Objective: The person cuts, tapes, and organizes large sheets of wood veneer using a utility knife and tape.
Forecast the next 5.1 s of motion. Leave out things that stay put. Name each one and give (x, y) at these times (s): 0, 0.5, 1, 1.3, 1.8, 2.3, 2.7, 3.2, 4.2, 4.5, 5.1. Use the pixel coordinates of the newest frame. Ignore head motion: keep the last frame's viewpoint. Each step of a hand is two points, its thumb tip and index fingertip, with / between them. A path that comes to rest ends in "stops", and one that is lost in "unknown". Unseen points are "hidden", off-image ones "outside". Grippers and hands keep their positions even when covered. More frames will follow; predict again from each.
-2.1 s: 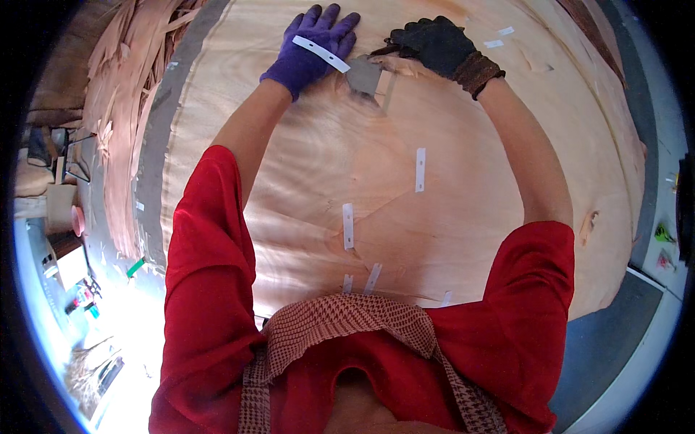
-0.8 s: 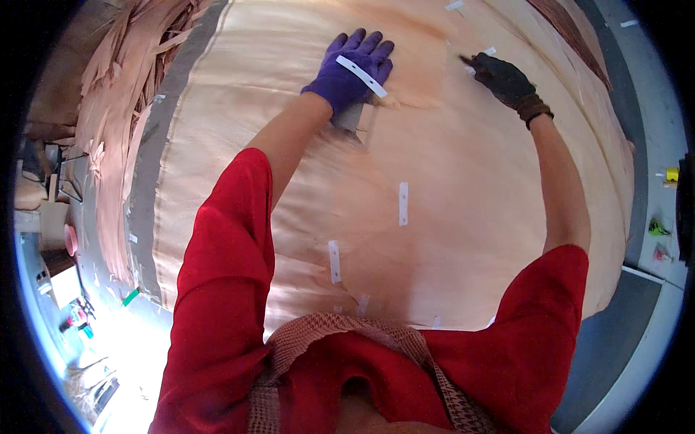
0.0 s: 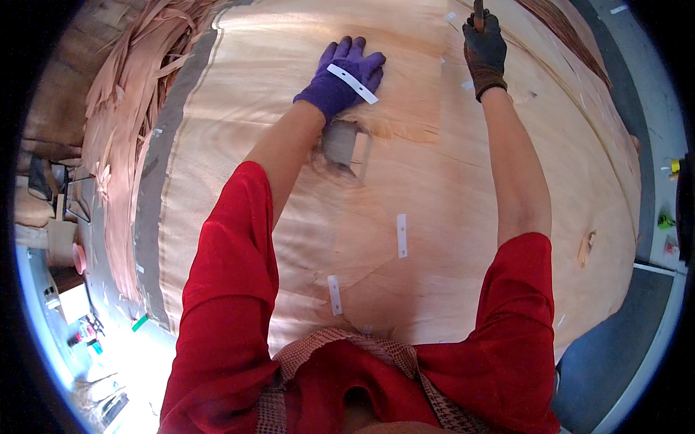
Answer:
wooden-handled utility knife: (479, 16) (402, 22) (380, 36) (388, 41) (424, 77) (464, 85) hidden hidden (402, 52) (512, 95) (539, 108)
short white perforated tape strip: (353, 82) (351, 84) (354, 84) (353, 82) (351, 83) (351, 83) (347, 85) (351, 82) (362, 74) (484, 82) (519, 96)
left hand: (377, 71)/(379, 55) (376, 70)/(376, 48) (377, 70)/(372, 47) (376, 69)/(371, 45) (376, 70)/(368, 45) (374, 68)/(369, 45) (370, 70)/(364, 46) (374, 69)/(370, 46) (375, 77)/(371, 48) (377, 63)/(375, 43) (400, 79)/(411, 72)
right hand: (462, 23)/(472, 15) (402, 35)/(402, 26) (390, 42)/(388, 31) (399, 52)/(385, 36) (432, 89)/(434, 81) (463, 97)/(467, 85) (425, 11)/(429, 4) (429, 100)/(425, 76) (385, 80)/(389, 76) (491, 83)/(491, 74) (523, 92)/(525, 86)

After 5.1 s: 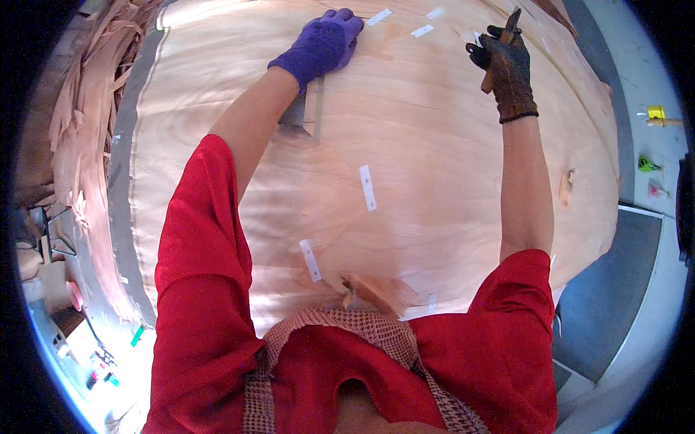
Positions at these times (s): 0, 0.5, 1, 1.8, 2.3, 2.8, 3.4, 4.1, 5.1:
wooden-handled utility knife: (501, 49) (421, 39) (433, 29) (406, 35) (422, 20) (368, 9) (445, 75) (479, 251) (218, 233)
short white perforated tape strip: (478, 39) (395, 37) (401, 12) (385, 57) (381, 30) stops
small white tape piece: hidden hidden hidden hidden (392, 23) (336, 7) hidden hidden hidden
left hand: (351, 36)/(361, 28) (353, 33)/(364, 24) (359, 43)/(360, 32) (358, 53)/(380, 46) (342, 33)/(355, 20) (341, 24)/(344, 0) (345, 26)/(345, 9) (128, 329)/(123, 312) (101, 287)/(102, 278)
right hand: (481, 34)/(484, 29) (401, 30)/(402, 23) (412, 15)/(408, 11) (391, 56)/(399, 54) (399, 27)/(402, 31) (359, 22)/(364, 19) (427, 63)/(423, 69) (468, 241)/(459, 223) (211, 251)/(227, 240)

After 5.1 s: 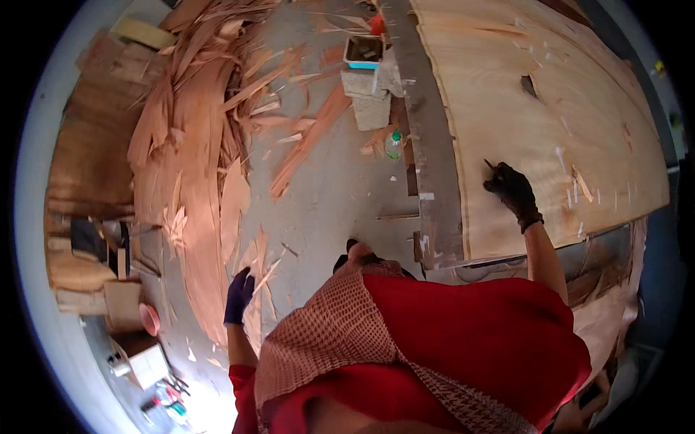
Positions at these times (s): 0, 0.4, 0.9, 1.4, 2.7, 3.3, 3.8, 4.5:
wooden-handled utility knife: (492, 168) (504, 182) (476, 136) (465, 50) (462, 47) (490, 50) (506, 56) (444, 48)
left hand: (251, 280)/(249, 273) (230, 256)/(229, 261) (336, 22)/(340, 9) (425, 24)/(442, 21) (476, 25)/(485, 28) (480, 40)/(489, 41) stops
right hand: (486, 184)/(495, 175) (496, 190)/(502, 187) (463, 132)/(464, 137) (458, 41)/(464, 49) (448, 45)/(465, 46) (492, 42)/(490, 52) (491, 55)/(497, 64) (432, 45)/(439, 51)

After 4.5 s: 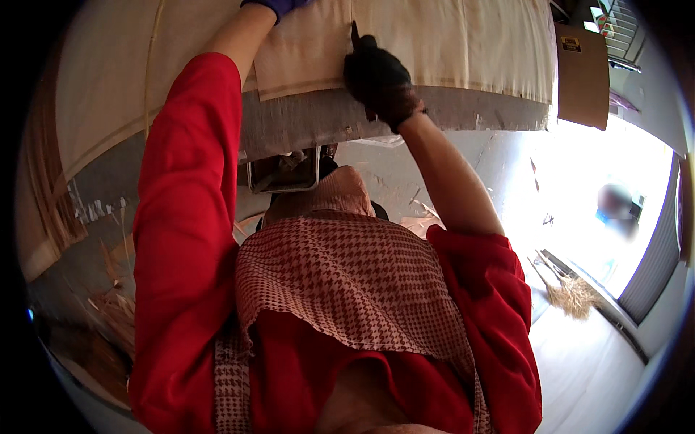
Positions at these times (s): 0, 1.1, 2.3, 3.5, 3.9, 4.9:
wooden-handled utility knife: (357, 46) outside outside outside outside hidden
rectangular wood veneer strip: (307, 41) (292, 3) (553, 8) outside stops
right hand: (352, 67)/(360, 57) (433, 15)/outside outside outside outside outside

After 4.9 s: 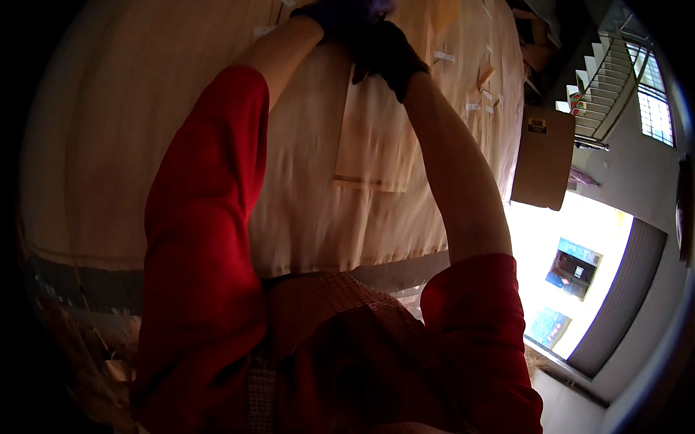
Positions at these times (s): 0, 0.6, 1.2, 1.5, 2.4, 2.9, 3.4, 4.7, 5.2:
wooden-handled utility knife: hidden (355, 99) (443, 90) (404, 25) (419, 84) (407, 108) (374, 164) (443, 119) (412, 102)
rectangular wood veneer strip: (377, 114) (377, 114) (377, 114) (377, 114) (377, 114) (377, 114) (377, 114) (372, 126) (379, 133)
left hand: (379, 15)/(388, 9) (389, 43)/(403, 33) (384, 65)/(395, 45) (390, 71)/(399, 46) (397, 74)/(415, 57) (395, 73)/(403, 54) (399, 72)/(407, 56) (388, 70)/(403, 51) (391, 66)/(405, 44)
right hand: (350, 78)/(361, 58) (359, 135)/(356, 110) (439, 108)/(437, 74) (404, 38)/(404, 25) (418, 99)/(420, 85) (400, 122)/(406, 120) (362, 166)/(376, 161) (425, 131)/(427, 120) (411, 113)/(406, 97)

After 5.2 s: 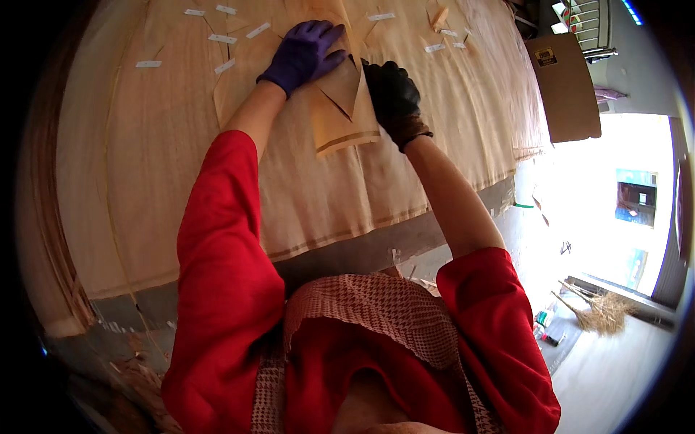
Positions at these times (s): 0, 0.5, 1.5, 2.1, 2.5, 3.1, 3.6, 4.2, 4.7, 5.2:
wooden-handled utility knife: (368, 68) (351, 64) (377, 88) (377, 88) (377, 88) (377, 88) (377, 88) (377, 88) (377, 88) hidden
rectangular wood veneer strip: (340, 103) (331, 70) hidden hidden hidden hidden hidden hidden hidden hidden
long white tape ribbon: hidden hidden hidden (310, 246) (330, 295) (353, 299) (354, 305) (336, 324) (298, 299) (277, 316)
small glue brush: hidden hidden (246, 288) (246, 288) (246, 288) (246, 288) (246, 288) (246, 288) (251, 289) (222, 294)
left hand: (339, 48)/(340, 27) (326, 86)/(355, 58) (234, 371)/(229, 364) (311, 263)/(306, 252) (335, 342)/(328, 329) (290, 375)/(282, 362) (383, 351)/(385, 343) (372, 343)/(366, 335) (248, 308)/(242, 301) (228, 323)/(222, 313)
right hand: (371, 78)/(362, 66) (353, 78)/(341, 58) (384, 297)/(376, 290) (396, 326)/(390, 321) (345, 291)/(331, 293) (369, 307)/(361, 308) (407, 325)/(404, 322) (391, 326)/(384, 325) (332, 323)/(327, 321) (261, 284)/(265, 281)

